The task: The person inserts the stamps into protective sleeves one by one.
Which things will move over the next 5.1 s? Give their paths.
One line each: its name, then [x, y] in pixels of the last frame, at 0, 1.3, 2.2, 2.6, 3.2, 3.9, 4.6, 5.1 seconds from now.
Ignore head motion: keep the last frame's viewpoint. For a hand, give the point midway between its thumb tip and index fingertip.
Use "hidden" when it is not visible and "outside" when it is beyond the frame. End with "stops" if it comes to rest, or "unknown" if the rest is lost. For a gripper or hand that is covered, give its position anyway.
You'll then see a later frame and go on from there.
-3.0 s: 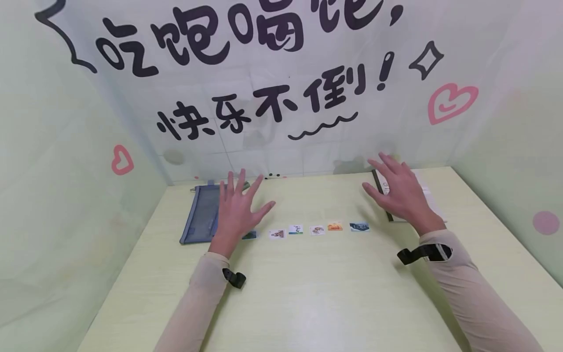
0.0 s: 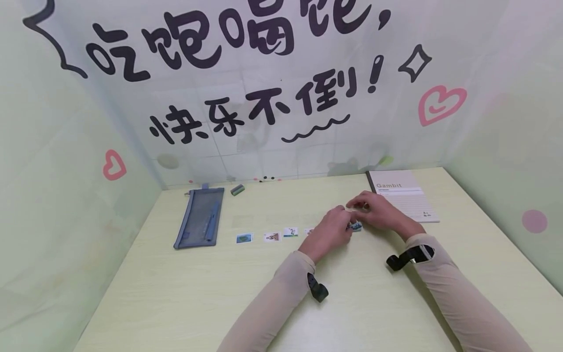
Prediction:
dark blue stamp: [355, 226] [343, 219] [310, 222] [304, 233] stops
clear plastic sleeve: [349, 209] [348, 209] [324, 218] [316, 236] stops
left hand: [355, 227] [347, 220] [315, 224] [308, 235] [303, 236] stops
right hand: [351, 212] [352, 207] [332, 221] [325, 237] stops

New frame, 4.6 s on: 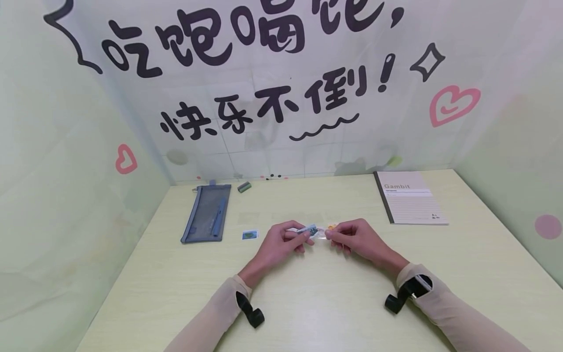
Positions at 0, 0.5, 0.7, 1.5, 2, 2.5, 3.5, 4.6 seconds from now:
dark blue stamp: [309, 231] [310, 232] [311, 233] [315, 237] [317, 237] [317, 236] [319, 236] [321, 239]

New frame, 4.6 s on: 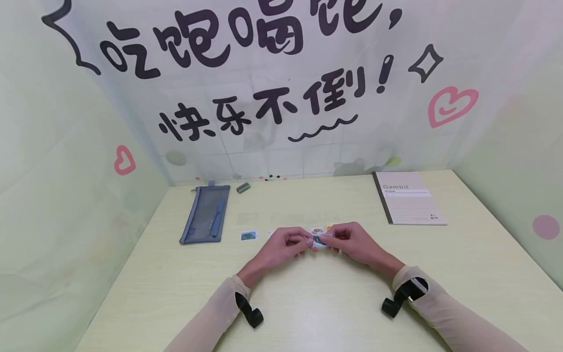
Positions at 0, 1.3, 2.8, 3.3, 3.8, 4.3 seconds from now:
dark blue stamp: [319, 241] [359, 220] hidden hidden hidden [362, 221]
orange stamp: [330, 229] [330, 229] [334, 225] [334, 225] [313, 222] [298, 234]
clear plastic sleeve: [319, 242] [358, 220] hidden hidden hidden [362, 221]
clear plastic sleeve: [332, 215] [332, 215] [335, 215] [336, 212] [319, 215] [310, 236]
left hand: [315, 244] [334, 227] [338, 223] [338, 224] [316, 221] [300, 233]
right hand: [326, 243] [364, 217] [338, 216] [340, 210] [323, 215] [317, 239]

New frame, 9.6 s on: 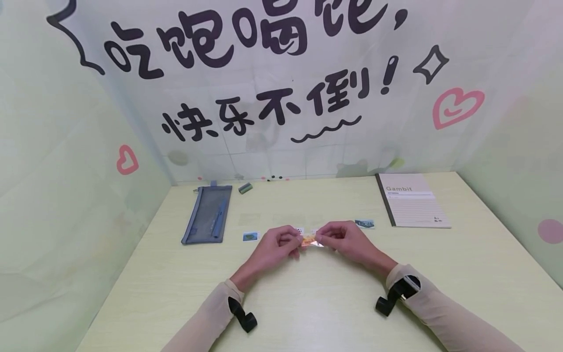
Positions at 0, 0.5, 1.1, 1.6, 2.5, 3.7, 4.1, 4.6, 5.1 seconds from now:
orange stamp: [309, 242] [310, 243] [312, 244] [314, 246] [333, 223] [334, 227] stops
clear plastic sleeve: [312, 242] [312, 243] [313, 244] [314, 246] [334, 224] [334, 227] stops
left hand: [305, 242] [306, 244] [307, 245] [309, 249] [312, 246] [321, 233] stops
right hand: [318, 240] [317, 241] [317, 241] [317, 243] [334, 222] [335, 227] [336, 226] [331, 215] [318, 218]

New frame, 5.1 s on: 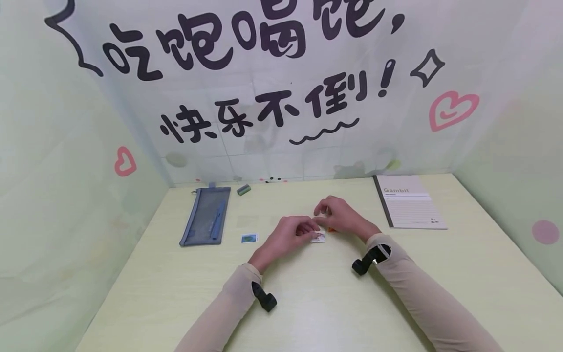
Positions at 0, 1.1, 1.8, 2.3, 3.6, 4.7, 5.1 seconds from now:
white stamp with reddish picture: [318, 236] [311, 226] [298, 238] [297, 237] [299, 238] [301, 243] [301, 244]
clear plastic sleeve: [317, 217] [317, 218] [309, 243] stops
left hand: [319, 235] [312, 227] [299, 240] [297, 239] [297, 240] [300, 246] [300, 246]
right hand: [316, 219] [321, 217] [315, 244] stops

